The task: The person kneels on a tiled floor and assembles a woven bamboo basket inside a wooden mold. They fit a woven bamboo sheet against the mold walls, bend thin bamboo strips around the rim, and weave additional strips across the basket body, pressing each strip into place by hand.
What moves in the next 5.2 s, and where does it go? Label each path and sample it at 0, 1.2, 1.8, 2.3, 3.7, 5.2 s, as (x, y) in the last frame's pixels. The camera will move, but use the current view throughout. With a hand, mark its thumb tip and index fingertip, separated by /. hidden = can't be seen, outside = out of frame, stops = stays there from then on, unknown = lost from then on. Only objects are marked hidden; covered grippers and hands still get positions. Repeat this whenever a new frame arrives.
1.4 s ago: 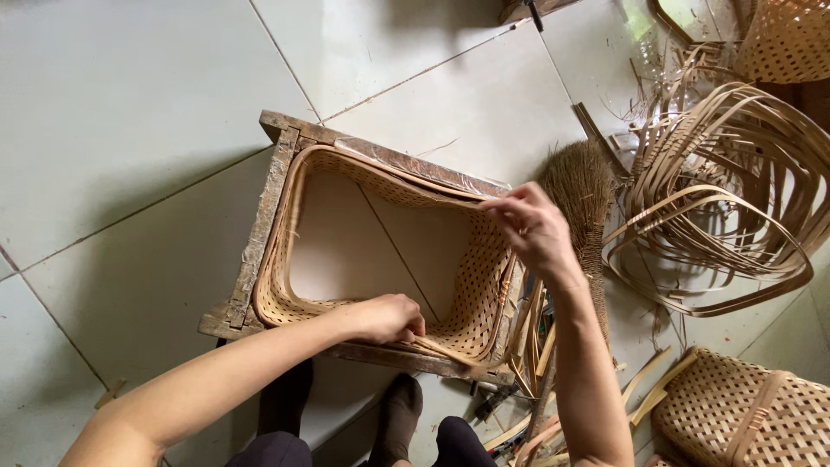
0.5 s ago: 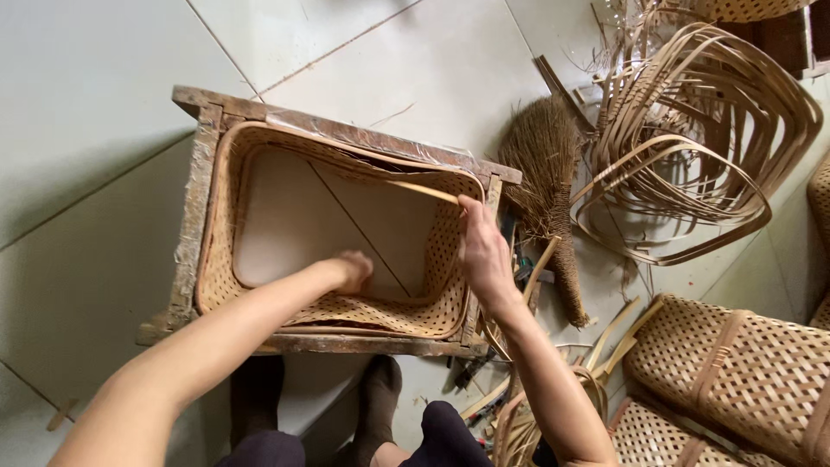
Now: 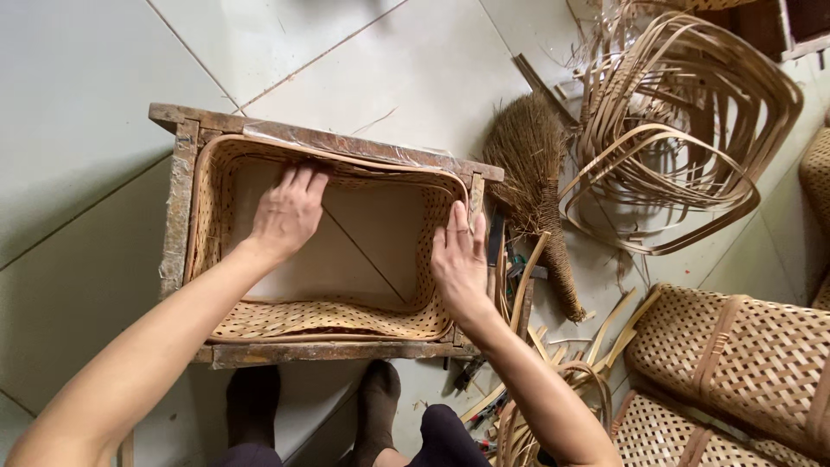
woven bamboo basket body: (327, 240) (336, 233) (341, 232) (337, 233) (321, 246) (323, 235)
left hand: (311, 194)/(317, 178) (259, 266)/(256, 263) (252, 279)/(250, 267) (281, 303)/(301, 305) (317, 350)/(323, 335) (382, 307)/(378, 255)
right hand: (466, 258)/(450, 226) (341, 301)/(328, 299) (337, 274)/(331, 264) (352, 306)/(332, 304) (345, 351)/(338, 334) (465, 263)/(460, 246)

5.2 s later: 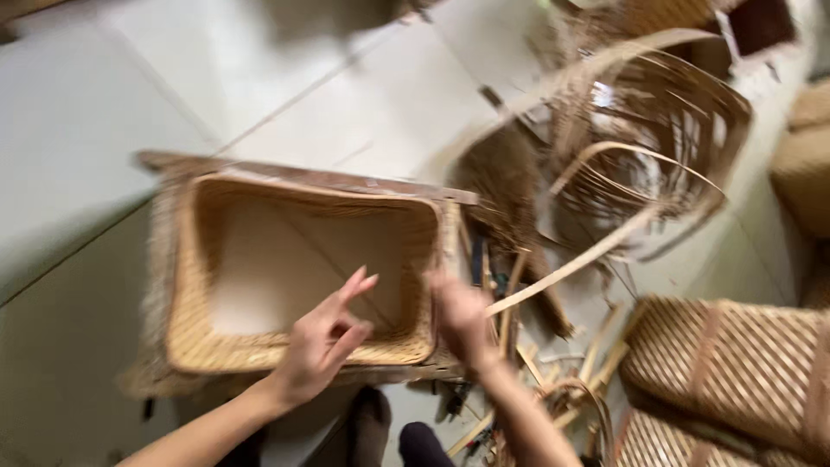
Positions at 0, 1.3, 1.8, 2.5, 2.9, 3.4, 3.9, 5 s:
thin bamboo rim hoop: (577, 175) (344, 241) (332, 241) (331, 232) (319, 242) (320, 251) (314, 256) (331, 245)
left hand: (360, 332)/(355, 280) (235, 369)/(219, 330) (235, 377)/(221, 336) (222, 392)/(207, 354) (216, 393)/(203, 362) (217, 400)/(206, 363) (219, 395)/(203, 360) (233, 378)/(221, 345)
right hand: (444, 284)/(439, 267) (322, 351)/(291, 332) (317, 347)/(291, 333) (458, 202)/(468, 203) (444, 223)/(457, 216) (430, 366)/(426, 312) (434, 370)/(424, 345) (356, 347)/(351, 338)

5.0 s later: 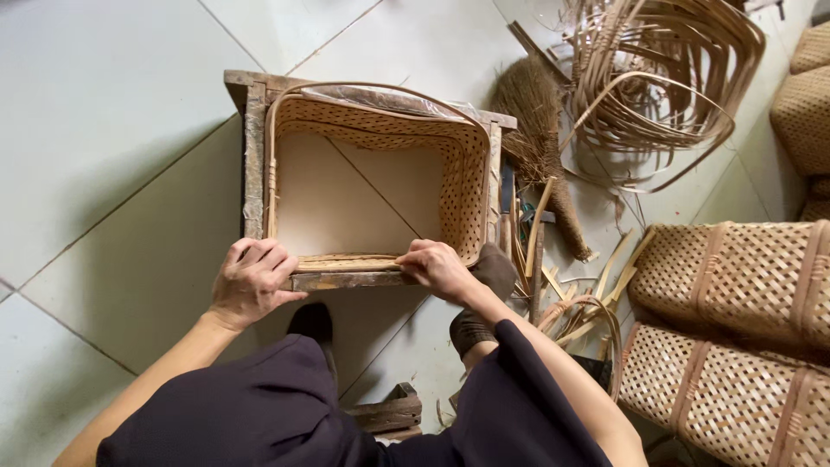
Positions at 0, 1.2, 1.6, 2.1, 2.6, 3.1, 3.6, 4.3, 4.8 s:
thin bamboo rim hoop: (379, 176) (387, 170) (382, 173) (384, 182) (379, 186) (382, 187) (383, 187) (387, 182) (376, 199)
left hand: (301, 295)/(290, 265) (313, 285)/(304, 248) (314, 292)/(302, 254) (311, 221)/(291, 214) (283, 140)/(258, 140) (288, 141)/(254, 141) (286, 202)/(252, 184) (388, 121)/(397, 100) (393, 135)/(396, 138)
right hand: (404, 268)/(398, 261) (485, 287)/(477, 251) (442, 117)/(419, 91) (385, 106)/(382, 98) (386, 132)/(384, 128) (385, 148)/(384, 144) (385, 141)/(381, 135) (399, 134)/(401, 116) (479, 209)/(498, 194)

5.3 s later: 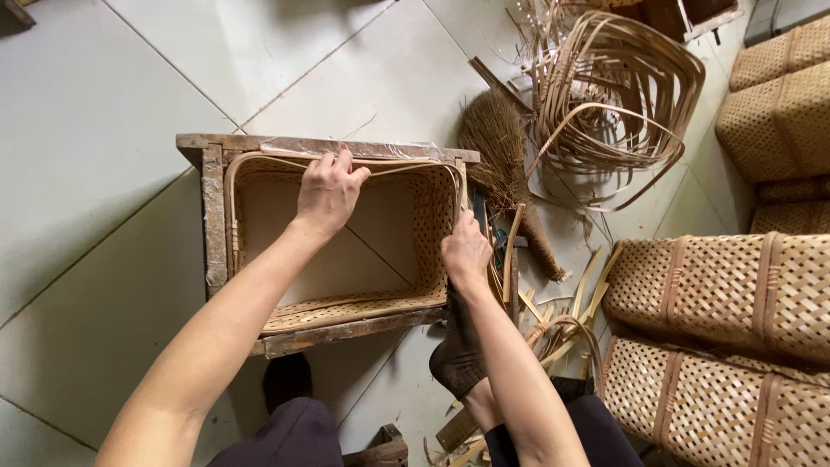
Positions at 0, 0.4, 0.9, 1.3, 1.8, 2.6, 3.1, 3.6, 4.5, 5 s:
wooden box mold: (335, 241) (334, 245) (329, 262) (328, 267) (327, 271) (336, 264) (331, 248) stops
woven bamboo basket body: (340, 241) (336, 245) (332, 262) (330, 267) (330, 271) (339, 264) (333, 247) stops
thin bamboo rim hoop: (340, 239) (332, 244) (328, 261) (327, 265) (328, 269) (346, 259) (355, 252) (342, 247) stops
left hand: (354, 176)/(361, 176) (358, 192)/(356, 189) (347, 222)/(345, 218) (344, 230)/(341, 227) (343, 237)/(341, 237) (354, 203)/(348, 202) (353, 191)/(349, 193) (339, 199)/(333, 197) (335, 204)/(328, 202) (339, 209)/(332, 209)
right hand: (458, 237)/(464, 226) (452, 234)/(459, 224) (451, 221)/(452, 227) (449, 221)/(451, 223) (450, 222)/(451, 222) (455, 219)/(464, 213) (461, 211)/(461, 179) (431, 193)/(425, 155) (424, 192)/(423, 155) (430, 191)/(426, 156)

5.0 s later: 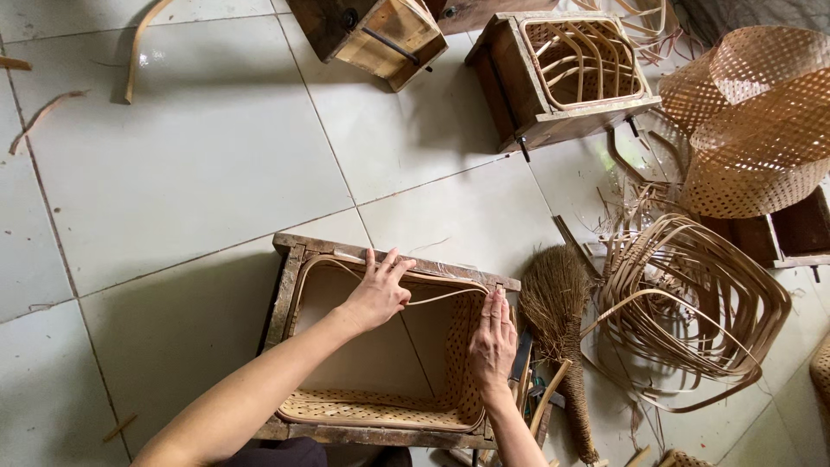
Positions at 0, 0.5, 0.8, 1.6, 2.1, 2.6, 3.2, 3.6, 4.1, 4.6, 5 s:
left hand: (401, 310)/(395, 308) (402, 305)/(397, 303) (402, 300)/(404, 286) (420, 309)/(407, 260) (419, 310)/(403, 263) (414, 315)/(398, 274) (415, 314)/(402, 275) (416, 310)/(404, 276) (428, 307)/(404, 274) (424, 312)/(408, 276) (385, 455)/(386, 433)
right hand: (488, 326)/(494, 293) (486, 327)/(493, 292) (474, 328)/(489, 297) (339, 437)/(353, 427) (338, 437)/(351, 426) (332, 451)/(341, 438) (333, 444)/(341, 433) (334, 440)/(343, 430) (332, 439)/(340, 428) (347, 441)/(353, 424) (464, 459)/(468, 453)

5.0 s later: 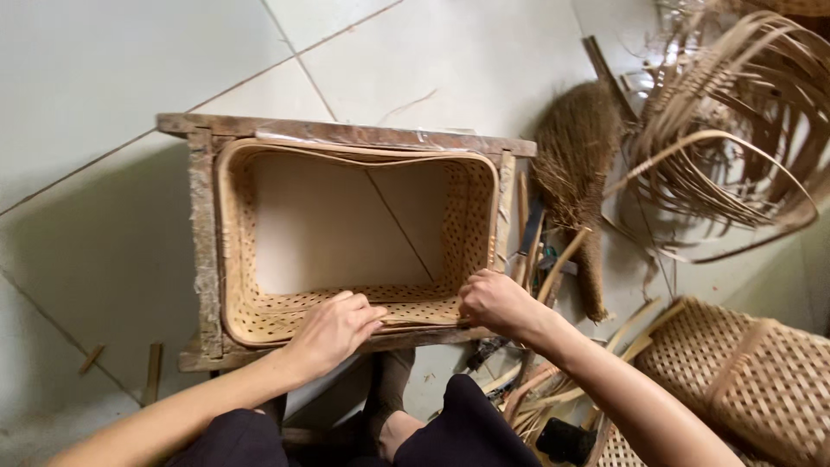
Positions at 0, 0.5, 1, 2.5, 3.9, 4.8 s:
left hand: (383, 334)/(382, 312) (402, 317)/(396, 312) (404, 305)/(399, 301) (277, 360)/(314, 308) (298, 311)/(333, 291) (363, 302)/(358, 285)
right hand: (468, 324)/(472, 317) (467, 317)/(477, 309) (463, 305)/(477, 296) (418, 284)/(409, 280) (515, 322)/(522, 315) (494, 309)/(505, 306)

